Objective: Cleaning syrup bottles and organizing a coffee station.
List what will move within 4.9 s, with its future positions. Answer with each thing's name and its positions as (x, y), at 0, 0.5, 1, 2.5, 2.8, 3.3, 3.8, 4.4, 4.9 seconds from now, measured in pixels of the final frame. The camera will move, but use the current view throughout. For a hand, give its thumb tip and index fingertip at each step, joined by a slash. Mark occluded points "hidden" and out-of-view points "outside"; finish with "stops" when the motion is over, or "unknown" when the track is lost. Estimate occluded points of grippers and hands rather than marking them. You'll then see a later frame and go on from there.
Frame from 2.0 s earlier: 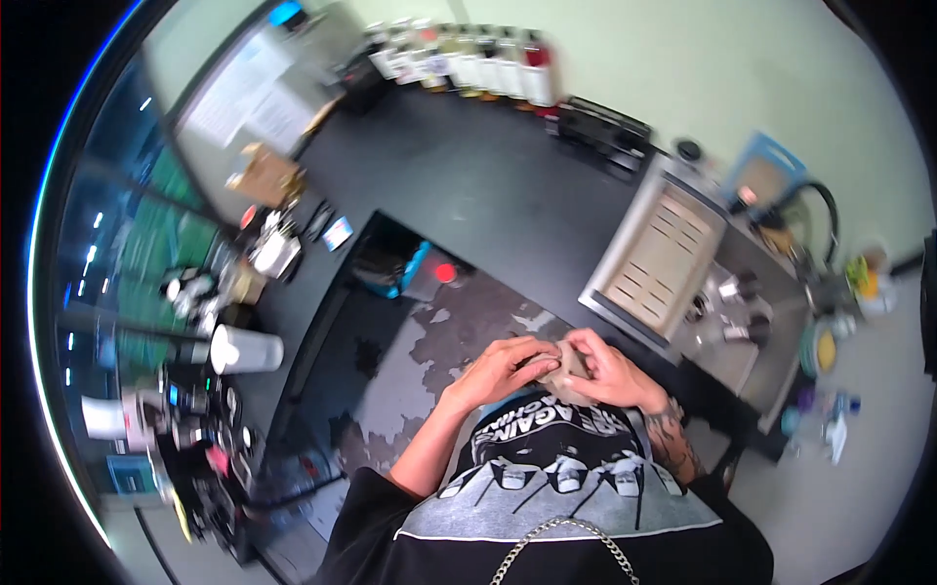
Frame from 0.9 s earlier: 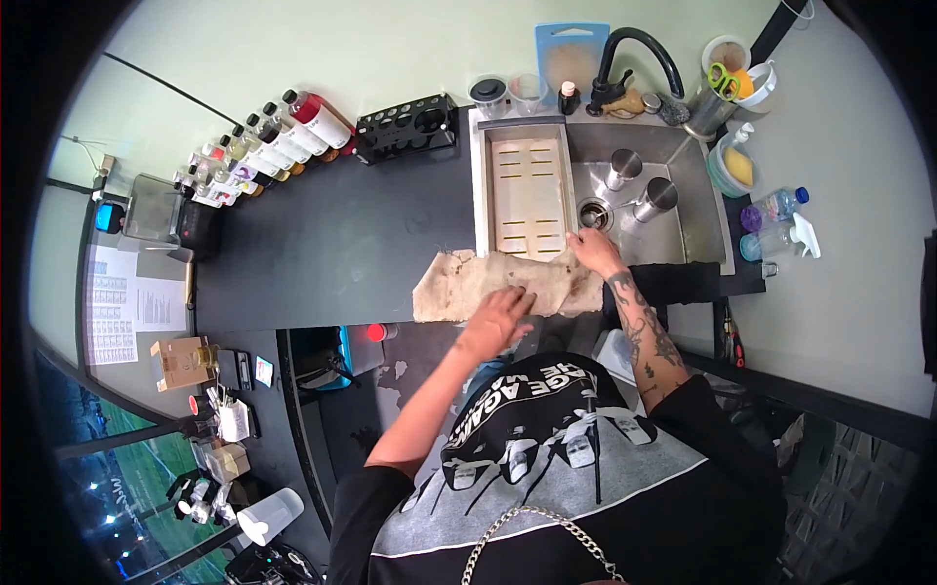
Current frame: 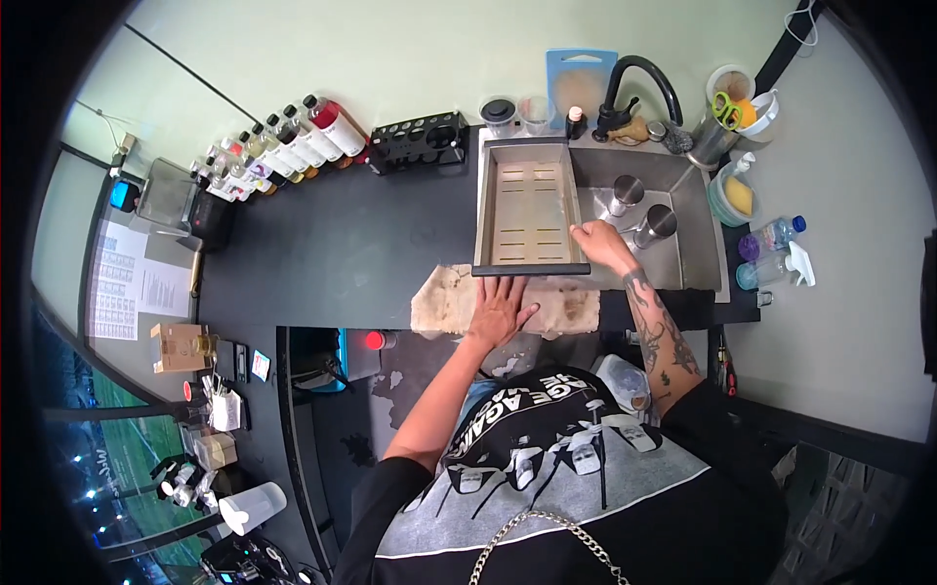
beige cloth: (505, 303) (505, 304) (506, 303) (469, 314) stops
slotted drain tray: (530, 208) (530, 214) (535, 215) (531, 216) (520, 228) (508, 222) stops
left hand: (535, 310)/(524, 275) (462, 295)/(428, 272) (436, 291)/(423, 282) (402, 326)/(377, 319) (432, 432)/(431, 433) (458, 459)/(472, 468) (331, 441)/(344, 435) (326, 490)/(310, 486) (350, 577)/(348, 579)
right hand: (573, 228)/(585, 243) (568, 248)/(580, 259) (572, 247)/(590, 256) (524, 287)/(520, 277) (488, 310)/(483, 306) (409, 375)/(410, 373) (329, 437)/(347, 437) (328, 508)/(333, 490) (325, 574)/(328, 566)

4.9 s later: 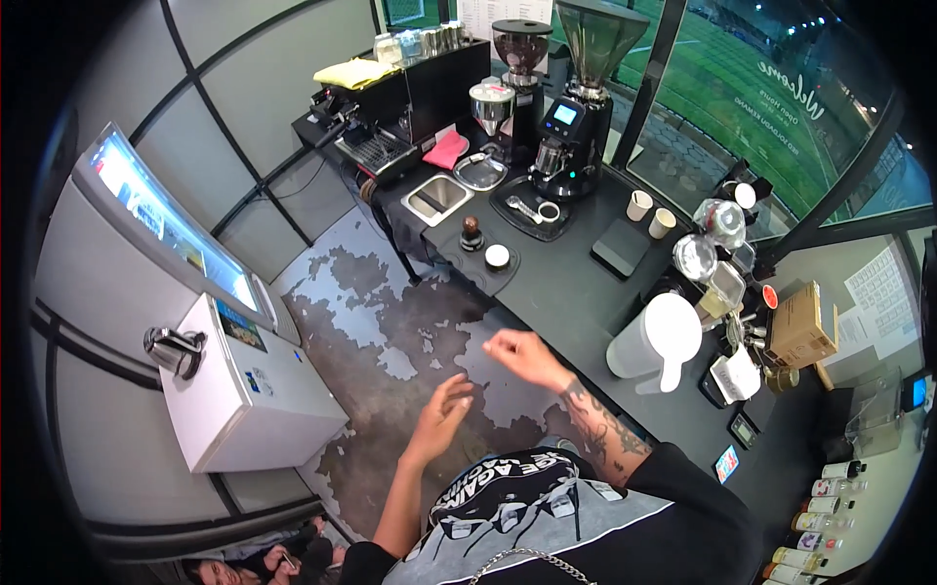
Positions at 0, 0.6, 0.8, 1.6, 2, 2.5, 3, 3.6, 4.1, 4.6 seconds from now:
small shiny metal tool: (521, 206) (509, 204) (508, 218) (502, 189) (486, 183) (579, 385) (651, 497) (734, 491) (745, 474) (754, 471)
white ring: (548, 212) (548, 212) (548, 212) (546, 205) (554, 212) (590, 433) (648, 534) (775, 571) (833, 540) hidden
left hand: (467, 404)/(462, 379) (468, 269)/(474, 263) (468, 246)/(475, 242) (502, 198)/(504, 194) (493, 189)/(490, 192) (573, 402)/(578, 395) (644, 515)/(648, 506) (734, 507)/(733, 499) (752, 490)/(751, 482) (762, 488)/(760, 480)
right hand: (488, 348)/(495, 354) (508, 209)/(513, 199) (507, 224)/(514, 211) (531, 218)/(542, 205) (542, 222)/(550, 224) (572, 430)/(579, 436) (640, 534)/(641, 532) (770, 576)/(774, 572) (833, 546)/(838, 545) (828, 553)/(835, 549)

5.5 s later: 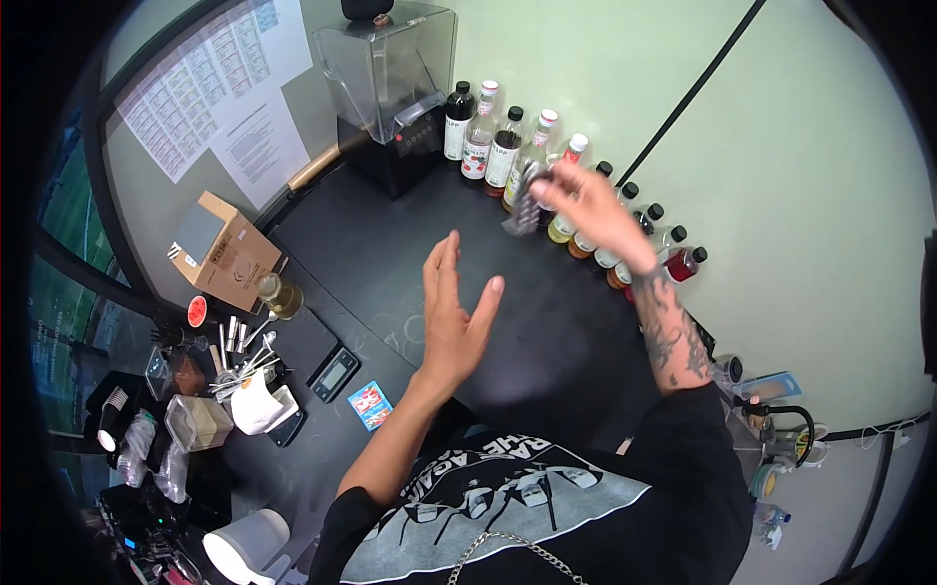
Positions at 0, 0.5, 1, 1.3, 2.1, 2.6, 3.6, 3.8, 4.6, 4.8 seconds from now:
small shiny metal tool: (527, 197) (578, 143) (572, 167) (572, 167) hidden hidden hidden hidden hidden hidden
wood-handled coffee tamper: outside outside outside outside outside outside outside (234, 584) outside outside
left hand: (493, 285)/(460, 238) (386, 387)/(370, 368) (364, 395)/(352, 373) (376, 410)/(370, 387) (406, 500)/(364, 469) outside/(348, 578) outside outside outside outside
right hand: (540, 191)/(540, 182) (576, 143)/(575, 136) (617, 165)/(615, 158) (575, 310)/(570, 306) (368, 464)/(346, 452) outside outside/(221, 584) outside/(227, 578) outside outside

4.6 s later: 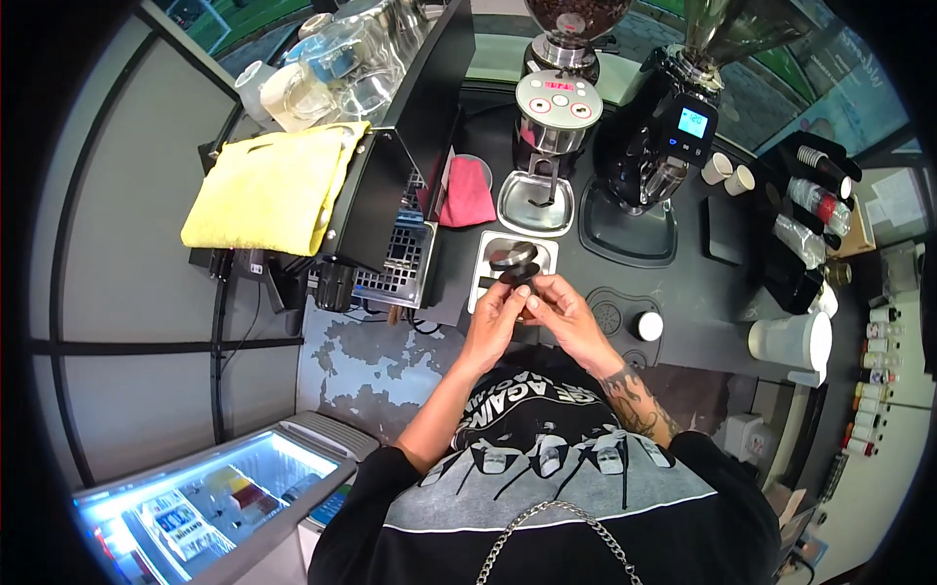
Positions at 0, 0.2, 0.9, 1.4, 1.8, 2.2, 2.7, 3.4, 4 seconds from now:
wood-handled coffee tamper: (517, 269) (515, 270) (507, 270) (595, 312) (610, 317) (612, 317) stops
white lidded plastic pitcher: (791, 342) (791, 342) (791, 342) (791, 342) (791, 342) (791, 342) (791, 342) (788, 326) (823, 395)
left hand: (522, 288)/(534, 285) (518, 294)/(518, 273) (513, 280)/(521, 290) (590, 324)/(588, 301) (603, 325)/(602, 307) (611, 328)/(605, 310) (629, 313)/(618, 257) (733, 372)/(737, 341) (812, 418)/(826, 345)
right hand: (532, 298)/(527, 289) (514, 299)/(511, 284) (572, 299)/(568, 287) (669, 339)/(672, 329) (642, 339)/(653, 315) (628, 343)/(643, 307) (698, 326)/(705, 308) (807, 352)/(806, 355) (838, 415)/(831, 404)

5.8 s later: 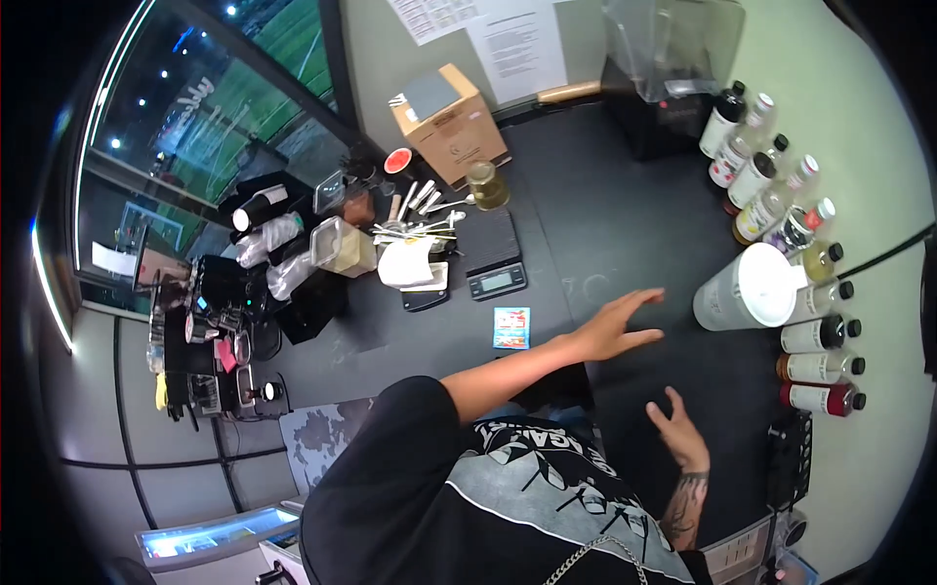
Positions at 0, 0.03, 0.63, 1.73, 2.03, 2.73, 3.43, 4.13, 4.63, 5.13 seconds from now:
black digital scale: (490, 254) (490, 254) (491, 245) (654, 328) (592, 313) (374, 316) stops
white paper notepad: (411, 263) (411, 263) (411, 263) (411, 263) (411, 263) (411, 263) (420, 261) (528, 209) (521, 235) (521, 235)
amber drinking glass: (486, 184) (486, 184) (486, 184) (486, 184) (486, 184) (486, 184) (486, 184) (486, 184) (486, 184) (508, 136)
left hand: (666, 340)/(665, 280) (642, 337)/(644, 291) (443, 310)/(452, 332) (451, 311)/(459, 331) (456, 316)/(461, 329) (364, 331)/(364, 321) (368, 318)/(367, 311) (370, 321)/(360, 306) (365, 304)/(351, 286) (362, 296)/(358, 277)
right hand: (646, 407)/(667, 392) (650, 402)/(669, 383) (483, 287)/(530, 240) (626, 362)/(690, 341) (572, 357)/(627, 319) (388, 360)/(414, 301) (443, 282)/(456, 280) (551, 227)/(553, 228) (498, 192)/(522, 154) (503, 165)/(558, 148)

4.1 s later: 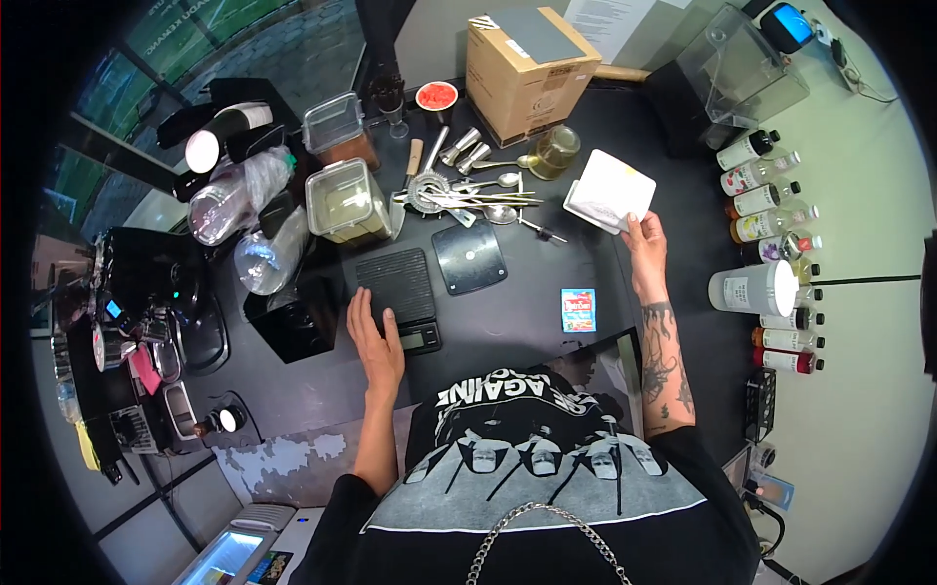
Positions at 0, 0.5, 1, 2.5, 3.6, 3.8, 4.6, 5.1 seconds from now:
white paper notepad: (611, 192) (590, 214) stops
amber drinking glass: (553, 152) (553, 152) (634, 119) (772, 434) (768, 436) (768, 436) (768, 436) hidden
long metal spoon: (507, 162) (507, 162) (507, 162) (507, 162) (507, 162) (507, 162) (507, 161) (569, 178)
left hand: (385, 314)/(365, 293) (402, 295)/(379, 269) (399, 285)/(387, 256) (683, 390)/(689, 367) (656, 392)/(659, 381) (630, 360)/(622, 354) (490, 168)/(488, 169) (559, 188)/(553, 185)
right hand: (629, 214)/(624, 213) (561, 161)/(592, 128) (616, 146)/(650, 140) (768, 427)/(772, 440) (738, 398)/(740, 394) (686, 364)/(683, 359) (620, 323)/(614, 321) (616, 313)/(611, 305)

